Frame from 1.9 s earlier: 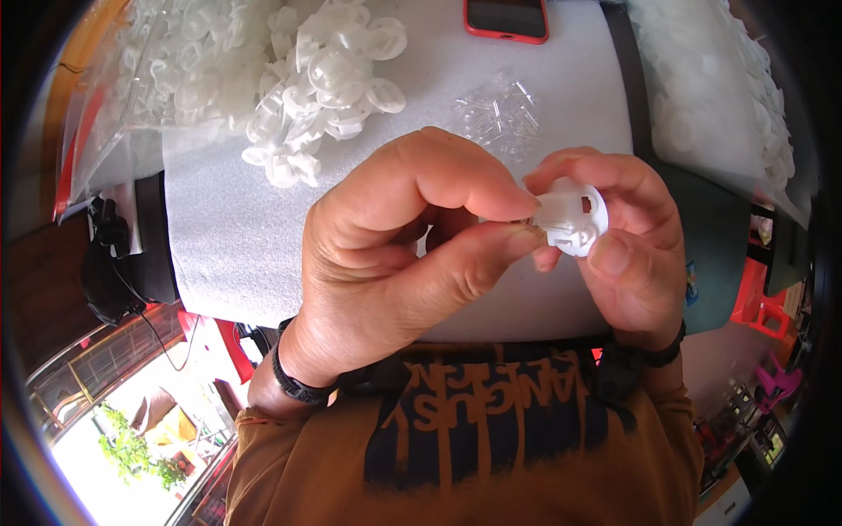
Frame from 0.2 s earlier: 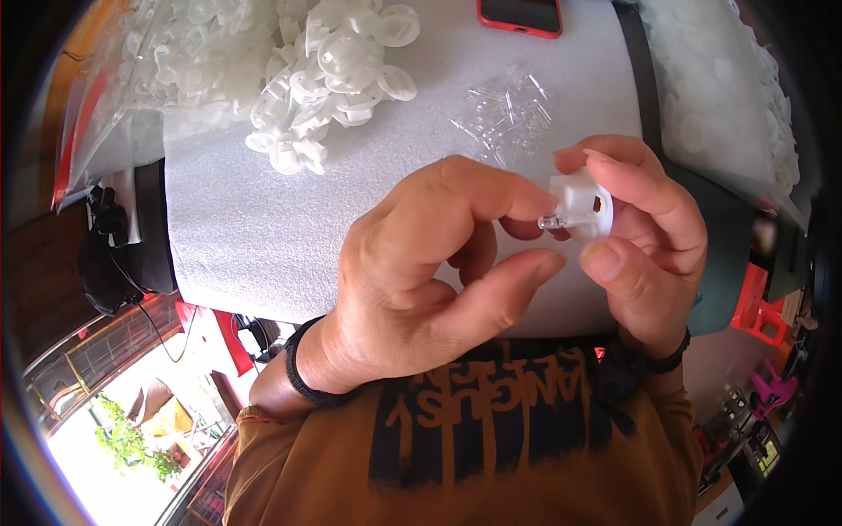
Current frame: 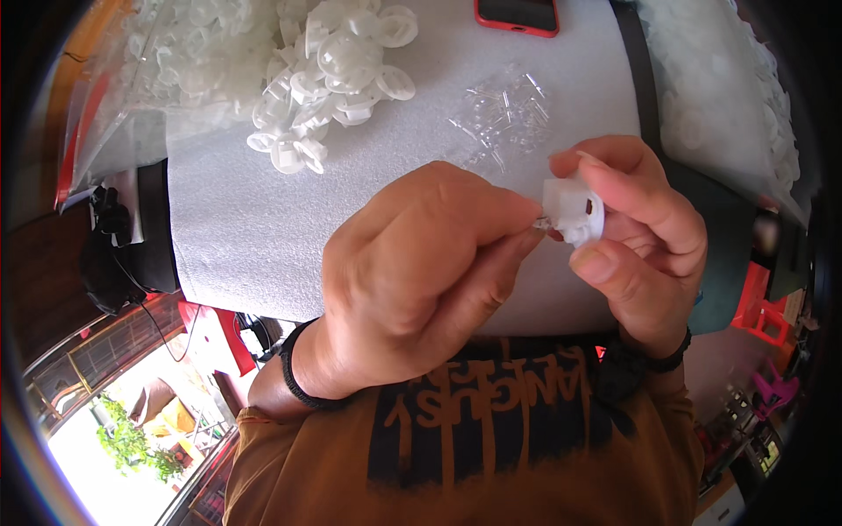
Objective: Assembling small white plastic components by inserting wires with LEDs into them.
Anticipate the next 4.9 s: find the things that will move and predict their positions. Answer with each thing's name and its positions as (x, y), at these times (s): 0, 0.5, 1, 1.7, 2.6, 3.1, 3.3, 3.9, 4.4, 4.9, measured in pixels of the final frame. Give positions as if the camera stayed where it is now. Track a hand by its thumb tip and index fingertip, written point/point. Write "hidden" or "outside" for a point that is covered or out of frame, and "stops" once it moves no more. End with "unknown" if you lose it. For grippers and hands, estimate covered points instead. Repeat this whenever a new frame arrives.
white plastic socket: (574, 212) (559, 222) hidden hidden hidden hidden hidden hidden hidden hidden
white plastic socket: hidden hidden hidden hidden (529, 251) (599, 144) (587, 148) (587, 182) (590, 215) (581, 226)
small LED with wire leads: hidden hidden hidden hidden hidden hidden hidden hidden (503, 224) (548, 232)
right hand: (587, 274)/(584, 174) (565, 291)/(572, 173) (609, 177)/(553, 152) (575, 177)/(538, 163) (574, 195)/(498, 181) (649, 137)/(580, 93) (634, 136)/(572, 100) (639, 172)/(562, 121) (649, 216)/(563, 138) (636, 235)/(556, 157)

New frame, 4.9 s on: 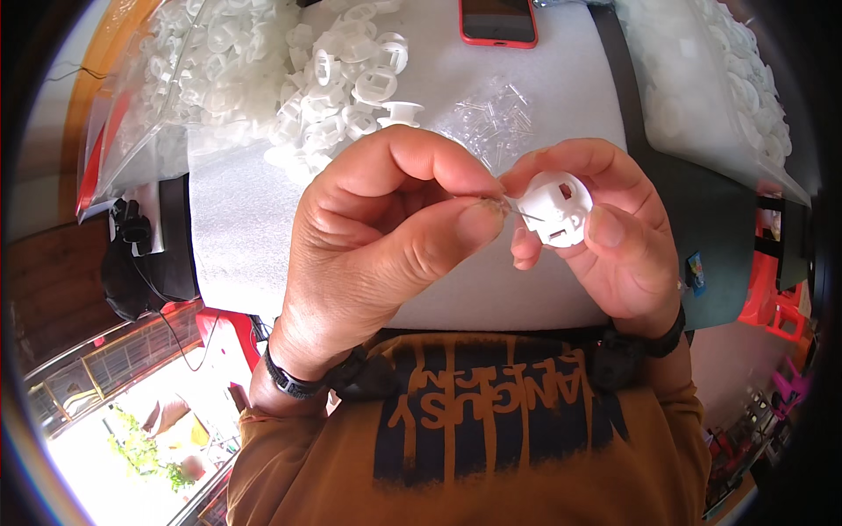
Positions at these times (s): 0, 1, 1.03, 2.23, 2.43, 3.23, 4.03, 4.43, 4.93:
white plastic socket: (555, 209) (551, 200) (550, 200) (523, 220) (520, 212) hidden hidden hidden hidden
small LED with wire leads: (516, 209) (518, 212) (517, 213) (511, 236) (498, 229) hidden hidden hidden hidden
white plastic socket: hidden hidden hidden hidden hidden hidden hidden (514, 210) (585, 140)
left hand: (489, 216)/(478, 182) (485, 233)/(483, 213) (485, 233)/(483, 213) (492, 246)/(485, 229) (471, 248)/(466, 228) unknown
right hand: (604, 210)/(531, 152) (595, 227)/(542, 144) (595, 229)/(544, 143) (543, 269)/(522, 189) (543, 260)/(521, 178) (584, 147)/(525, 144) (560, 164)/(520, 155) (553, 177)/(489, 162) (628, 129)/(571, 93)

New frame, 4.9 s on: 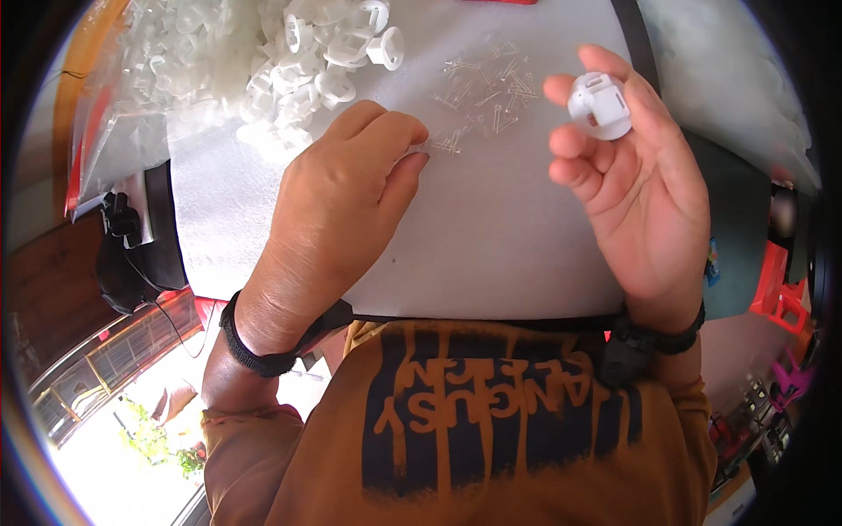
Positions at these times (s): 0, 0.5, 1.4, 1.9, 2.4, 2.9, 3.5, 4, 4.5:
white plastic socket: (600, 105) (587, 103) (591, 154) (596, 171) (566, 167) (544, 165) (563, 166) (561, 172) (559, 176)
small LED with wire leads: hidden (428, 135) (525, 189) (530, 196) (529, 191) (516, 174) (509, 178) (518, 190) (522, 202)
left hand: (406, 158)/(409, 141) (403, 145)/(407, 133) (475, 197)/(497, 175) (485, 196)/(507, 173) (481, 195)/(507, 171) (472, 177)/(495, 161) (470, 178)/(490, 158) (479, 202)/(491, 178) (475, 218)/(494, 192)
right hand: (651, 95)/(581, 51) (639, 96)/(570, 52) (650, 158)/(559, 66) (657, 141)/(589, 78) (628, 207)/(565, 78) (608, 222)/(555, 103) (623, 195)/(561, 78) (620, 216)/(554, 84) (618, 223)/(553, 84)

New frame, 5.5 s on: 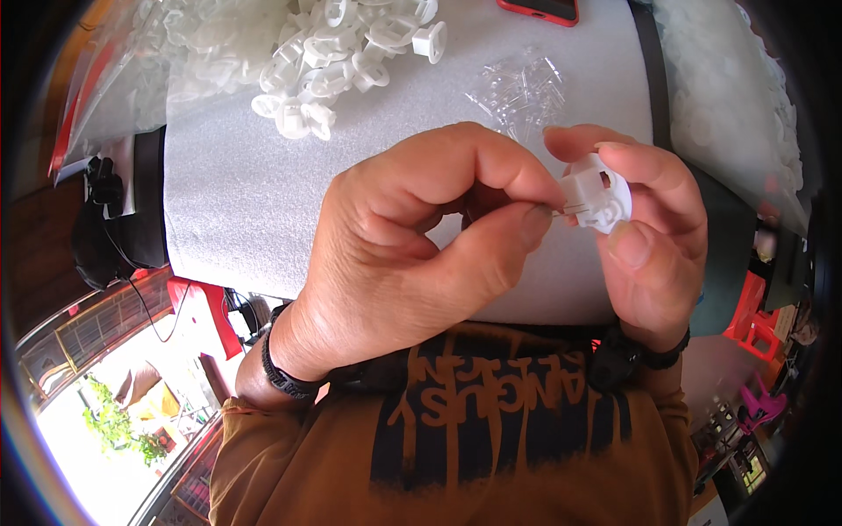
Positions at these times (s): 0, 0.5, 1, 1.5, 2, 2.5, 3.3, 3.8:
white plastic socket: (596, 193) (590, 200) (565, 209) (570, 206) (558, 225) (550, 227) hidden hidden
small LED with wire leads: (563, 212) (552, 218) (548, 220) (553, 217) (536, 237) hidden hidden hidden
left hand: (521, 219)/(543, 199) (514, 230)/(534, 210) (520, 229)/(516, 171) (520, 239)/(517, 166) (500, 243)/(508, 223) (494, 232)/(514, 224) unknown
right hand: (640, 254)/(603, 132) (610, 262)/(607, 178) (596, 262)/(581, 187) (604, 271)/(585, 166) (585, 281)/(568, 188) (571, 272)/(566, 207) (618, 150)/(549, 136) (604, 150)/(567, 134)

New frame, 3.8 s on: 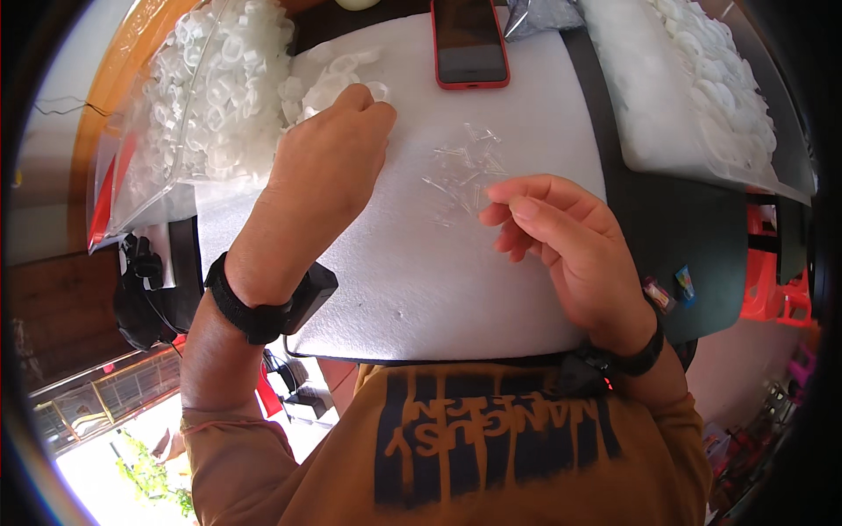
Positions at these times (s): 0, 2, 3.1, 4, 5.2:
white plastic socket: hidden (535, 228) (567, 180) (559, 172) (547, 230)
small LED with wire leads: hidden hidden hidden (460, 281) (474, 270)
left hand: (377, 140)/(380, 124) (421, 253)/(420, 226) (416, 228)/(426, 212) (449, 284)/(458, 271) (448, 280)/(447, 241)
right hand: (528, 203)/(498, 196) (547, 232)/(499, 182) (585, 181)/(542, 140) (572, 176)/(528, 142) (572, 233)/(503, 177)

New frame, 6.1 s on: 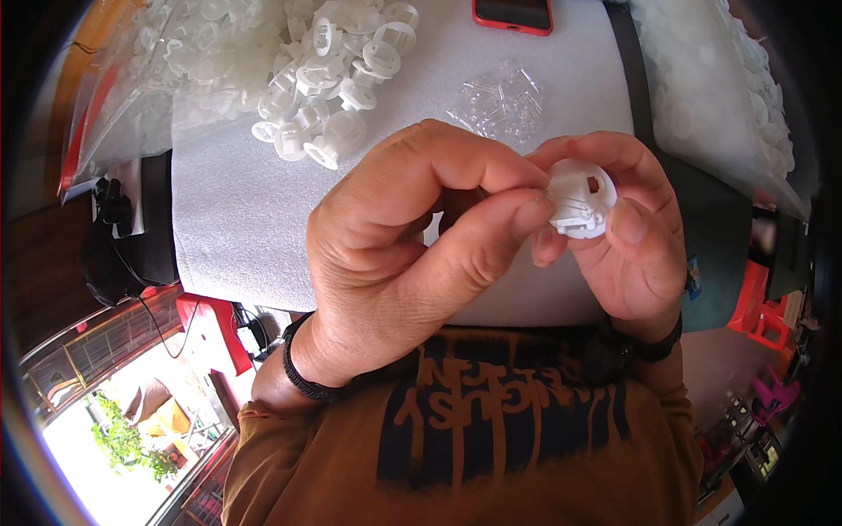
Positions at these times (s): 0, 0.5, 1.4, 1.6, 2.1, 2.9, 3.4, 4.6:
white plastic socket: (579, 199) (578, 199) (556, 205) (552, 205) (538, 219) hidden hidden hidden
small LED with wire leads: (559, 208) (550, 208) (535, 226) (536, 227) (510, 234) hidden hidden hidden
left hand: (537, 220)/(528, 190) (536, 230)/(523, 201) (508, 249)/(508, 223) (512, 242)/(508, 219) (498, 246)/(486, 224) unknown
right hand: (630, 206)/(562, 132) (626, 206)/(559, 131) (575, 262)/(566, 167) (574, 263)/(561, 169) (561, 269)/(544, 182) (620, 143)/(548, 120) (601, 147)/(536, 152) (580, 155)/(537, 142)

